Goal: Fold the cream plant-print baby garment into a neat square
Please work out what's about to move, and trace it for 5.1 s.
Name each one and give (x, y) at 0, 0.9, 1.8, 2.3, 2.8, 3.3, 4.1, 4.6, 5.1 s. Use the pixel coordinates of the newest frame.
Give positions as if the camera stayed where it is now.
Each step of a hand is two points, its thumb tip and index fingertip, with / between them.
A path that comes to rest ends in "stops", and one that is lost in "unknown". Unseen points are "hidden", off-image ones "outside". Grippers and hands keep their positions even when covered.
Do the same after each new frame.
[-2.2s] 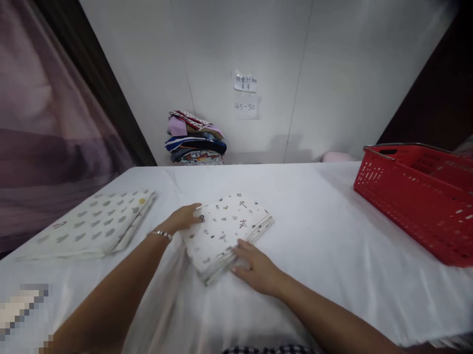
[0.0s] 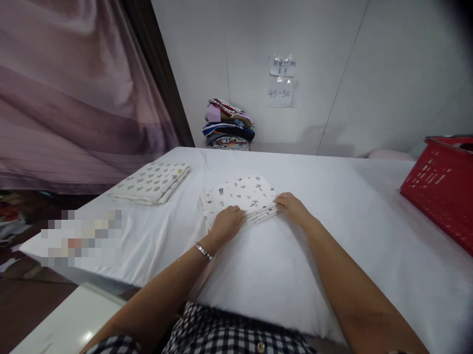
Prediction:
left hand: (243, 217)/(244, 217) (241, 219)/(248, 212) (257, 209)/(258, 209) (255, 213)/(259, 211) (245, 217)/(255, 211) (245, 218)/(253, 212) (236, 224)/(242, 219) (246, 223)/(247, 217) (248, 220)/(247, 219)
right hand: (279, 204)/(272, 204) (279, 207)/(271, 205) (270, 209)/(265, 203) (282, 205)/(275, 202) stops

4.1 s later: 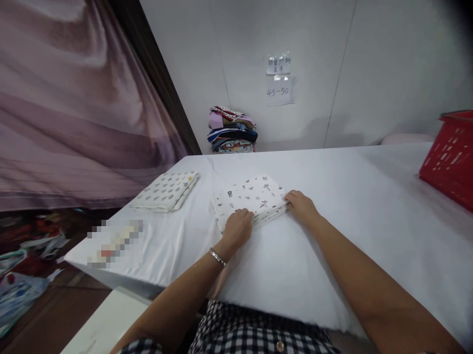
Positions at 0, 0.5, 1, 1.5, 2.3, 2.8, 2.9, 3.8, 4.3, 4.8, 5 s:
left hand: (247, 223)/(253, 218) (256, 221)/(256, 216) (258, 219)/(258, 218) (257, 218)/(258, 217) (254, 219)/(256, 215) (269, 213)/(268, 209) (274, 210)/(272, 206) (262, 213)/(275, 202) (267, 210)/(274, 204) stops

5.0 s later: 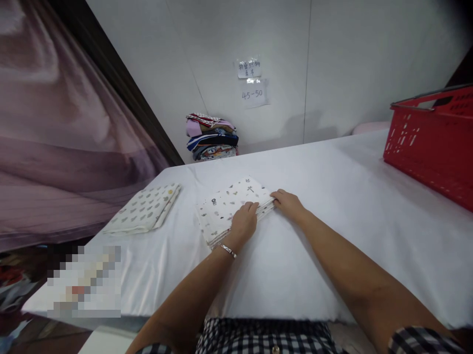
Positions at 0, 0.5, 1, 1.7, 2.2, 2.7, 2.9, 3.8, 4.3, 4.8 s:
left hand: (253, 215)/(259, 205) (255, 219)/(254, 211) (249, 222)/(249, 218) (234, 233)/(238, 225) (232, 231)/(237, 224) (232, 231)/(241, 218) (231, 230)/(239, 216) (223, 241)/(232, 229) (220, 246)/(225, 237) (215, 251)/(217, 238)
right hand: (276, 200)/(270, 196) (276, 200)/(270, 197) (277, 200)/(270, 197) (273, 202)/(265, 198) (265, 210)/(256, 209) (261, 214)/(253, 212) (258, 215)/(253, 212) (258, 215)/(250, 215) stops

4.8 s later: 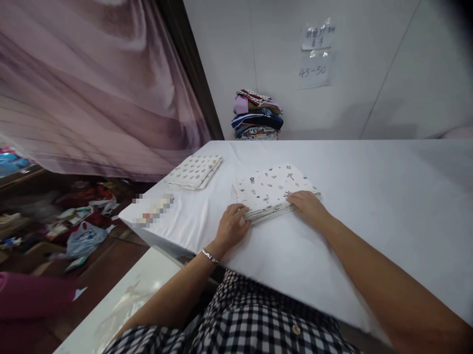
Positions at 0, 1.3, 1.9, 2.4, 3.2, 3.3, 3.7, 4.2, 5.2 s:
cream plant-print baby garment: (272, 190) (272, 190) (272, 188) (273, 189) (275, 190) (275, 191) (275, 191) (296, 196) (297, 189)
left hand: (247, 220)/(251, 210) (250, 222)/(254, 216) (255, 218)/(259, 215) (254, 210)/(255, 208) (264, 215)/(266, 206) (260, 211)/(262, 203) (245, 203)/(237, 191) (256, 210)/(255, 201) (258, 197)/(264, 195)
right hand: (294, 204)/(286, 202) (296, 203)/(286, 201) (319, 186)/(313, 182) (314, 187)/(314, 192) (317, 191)/(318, 188) (317, 191)/(318, 187) (312, 190)/(315, 186) unknown

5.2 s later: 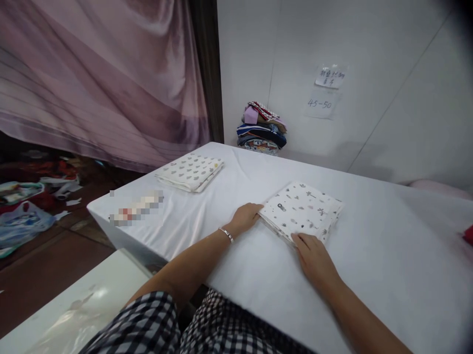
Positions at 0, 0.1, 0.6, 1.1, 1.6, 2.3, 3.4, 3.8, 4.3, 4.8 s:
cream plant-print baby garment: (302, 212) (301, 212) (299, 213) (298, 210) (295, 211) (292, 217) stops
left hand: (259, 213)/(265, 211) (259, 214)/(265, 210) (255, 215)/(261, 211) (291, 223)/(293, 211) (313, 225)/(310, 224) (334, 209)/(326, 204) (336, 200)/(335, 203) (338, 202)/(333, 201) (336, 200)/(333, 199) (332, 199)/(333, 202)
right hand: (301, 247)/(290, 236) (302, 248)/(290, 237) (302, 250)/(290, 238) (300, 252)/(289, 235) (343, 205)/(337, 203) (339, 202)/(333, 200) (343, 203)/(340, 204) (341, 204)/(338, 204) stops

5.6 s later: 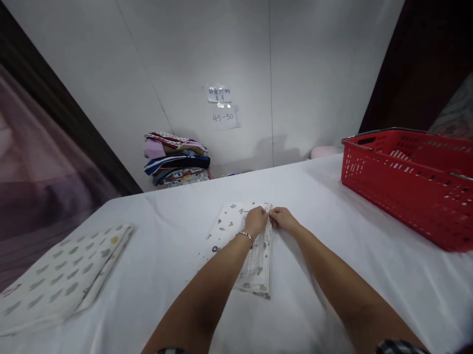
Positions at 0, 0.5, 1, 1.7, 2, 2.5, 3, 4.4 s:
left hand: (265, 214)/(266, 215) (264, 212)/(266, 214) (266, 214)/(268, 210) (265, 205)/(267, 209) (267, 205)/(268, 209) (265, 204)/(266, 207) (271, 207)/(267, 207) (264, 205)/(267, 205)
right hand: (270, 214)/(271, 217) (269, 214)/(271, 217) (275, 209)/(273, 209) (271, 207)/(267, 207) stops

